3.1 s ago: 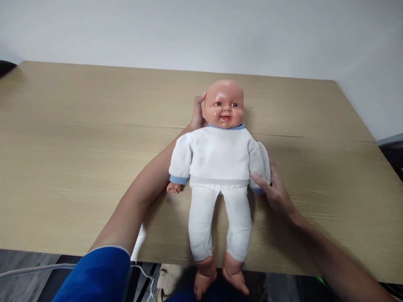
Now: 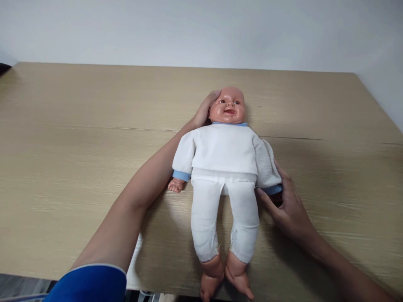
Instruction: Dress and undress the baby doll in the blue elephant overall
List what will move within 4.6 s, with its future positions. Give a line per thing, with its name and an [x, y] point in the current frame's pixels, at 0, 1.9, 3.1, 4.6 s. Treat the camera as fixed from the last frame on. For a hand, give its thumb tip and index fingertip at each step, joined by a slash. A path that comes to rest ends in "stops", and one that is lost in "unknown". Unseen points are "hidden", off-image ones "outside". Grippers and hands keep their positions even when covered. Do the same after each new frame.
baby doll in white outfit: [225, 171] [231, 196] stops
blue elephant overall: hidden [255, 265] hidden outside
left hand: [215, 86]/[227, 86] [245, 268]/[238, 240] unknown
right hand: [257, 190]/[271, 161] [289, 267]/[268, 261] unknown

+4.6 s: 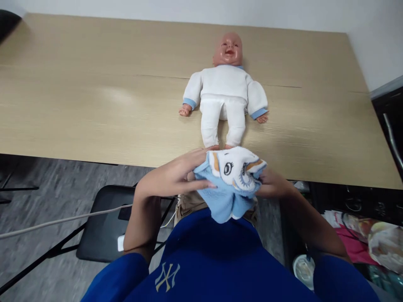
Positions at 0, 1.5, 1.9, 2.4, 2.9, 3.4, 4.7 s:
baby doll in white outfit: [224, 96] [224, 96] [224, 96] [224, 96] [224, 85] [224, 77] [222, 80]
blue elephant overall: [230, 183] [226, 156] [227, 152] [222, 149] [223, 138] [224, 135] [221, 132]
left hand: [215, 190]/[224, 172] [213, 168]/[213, 150] [217, 166]/[216, 151] [218, 148]/[209, 146] [212, 133]/[208, 130] [212, 136]/[210, 130] [203, 129]/[204, 120]
right hand: [231, 192]/[229, 185] [241, 178]/[222, 156] [230, 157]/[221, 150] [223, 147]/[224, 142] [221, 135]/[224, 132] [219, 133]/[229, 133] [218, 137]/[219, 128]

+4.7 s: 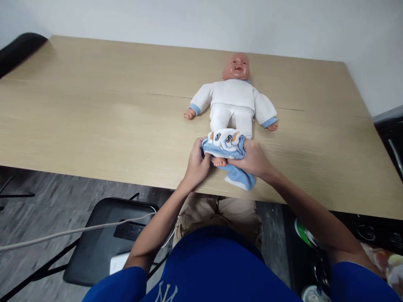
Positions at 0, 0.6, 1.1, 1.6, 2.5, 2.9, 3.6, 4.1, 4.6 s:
blue elephant overall: [228, 153] [231, 147] [237, 150] [238, 151] [242, 154] [243, 154] [246, 155] [243, 148] [246, 149]
left hand: [210, 148]/[211, 140] [212, 144]/[213, 140] [224, 133]/[223, 120] [249, 143]/[241, 138] [244, 156]/[247, 151] [256, 151]/[258, 148] [236, 165]/[241, 159] [241, 154]/[246, 151] [236, 162]/[240, 159]
right hand: [225, 157]/[227, 148] [230, 153]/[232, 142] [244, 147]/[242, 134] [245, 148]/[240, 132] [263, 152]/[252, 150] [262, 168]/[254, 163] [263, 156]/[261, 158] [261, 164]/[253, 161] [264, 173]/[250, 153]

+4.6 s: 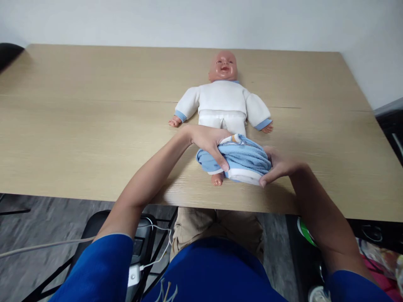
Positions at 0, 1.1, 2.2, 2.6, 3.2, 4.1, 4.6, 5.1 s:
baby doll in white outfit: [222, 112] [222, 112] [224, 116] [225, 118] stops
blue elephant overall: [237, 159] [236, 163] [232, 169] [230, 170] [229, 173] [228, 170] [232, 163] [231, 162]
left hand: [224, 178]/[231, 170] [240, 166]/[245, 155] [232, 170]/[239, 151] [228, 168]/[240, 149] [225, 169]/[242, 150] [224, 173]/[243, 148] [225, 170]/[239, 153] [234, 169]/[232, 158]
right hand: [259, 185]/[243, 160] [245, 166]/[248, 172] [240, 172]/[238, 165] [239, 172]/[239, 165] [235, 178]/[240, 170] unknown

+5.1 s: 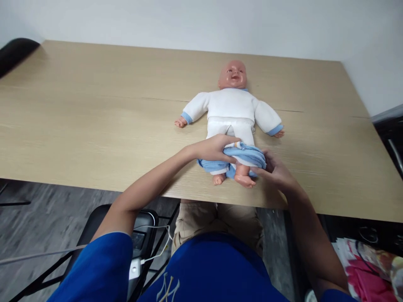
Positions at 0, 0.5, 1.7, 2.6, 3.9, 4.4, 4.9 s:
blue elephant overall: [236, 159] [233, 154] [231, 145] [233, 133] [228, 136] [228, 135] [230, 128]
left hand: [239, 165]/[237, 155] [219, 151]/[213, 145] [214, 128]/[212, 131] [226, 115]/[215, 116] [210, 111]/[207, 117] [206, 127]/[203, 124] [207, 108]/[204, 113]
right hand: [249, 167]/[256, 158] [250, 144]/[256, 143] [250, 135]/[254, 137] [245, 117]/[246, 115] [252, 115]/[246, 118] [246, 135]/[253, 129] [251, 120]/[249, 126]

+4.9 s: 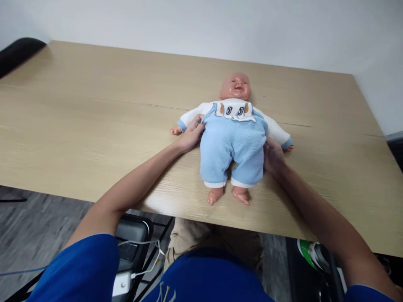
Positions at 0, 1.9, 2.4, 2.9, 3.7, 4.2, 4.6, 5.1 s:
baby doll in white outfit: [234, 133] [238, 135] [238, 136] [237, 137] [237, 142] stops
blue elephant overall: [234, 141] [237, 144] [237, 145] [235, 145] [235, 153] stops
left hand: [211, 120]/[207, 124] [213, 122]/[215, 121] [217, 120]/[216, 120] [210, 116]/[208, 120] [212, 117]/[211, 126] [213, 116]/[209, 125] [208, 115]/[208, 121] [210, 117]/[206, 118]
right hand: [256, 134]/[254, 139] [261, 135]/[267, 139] unknown

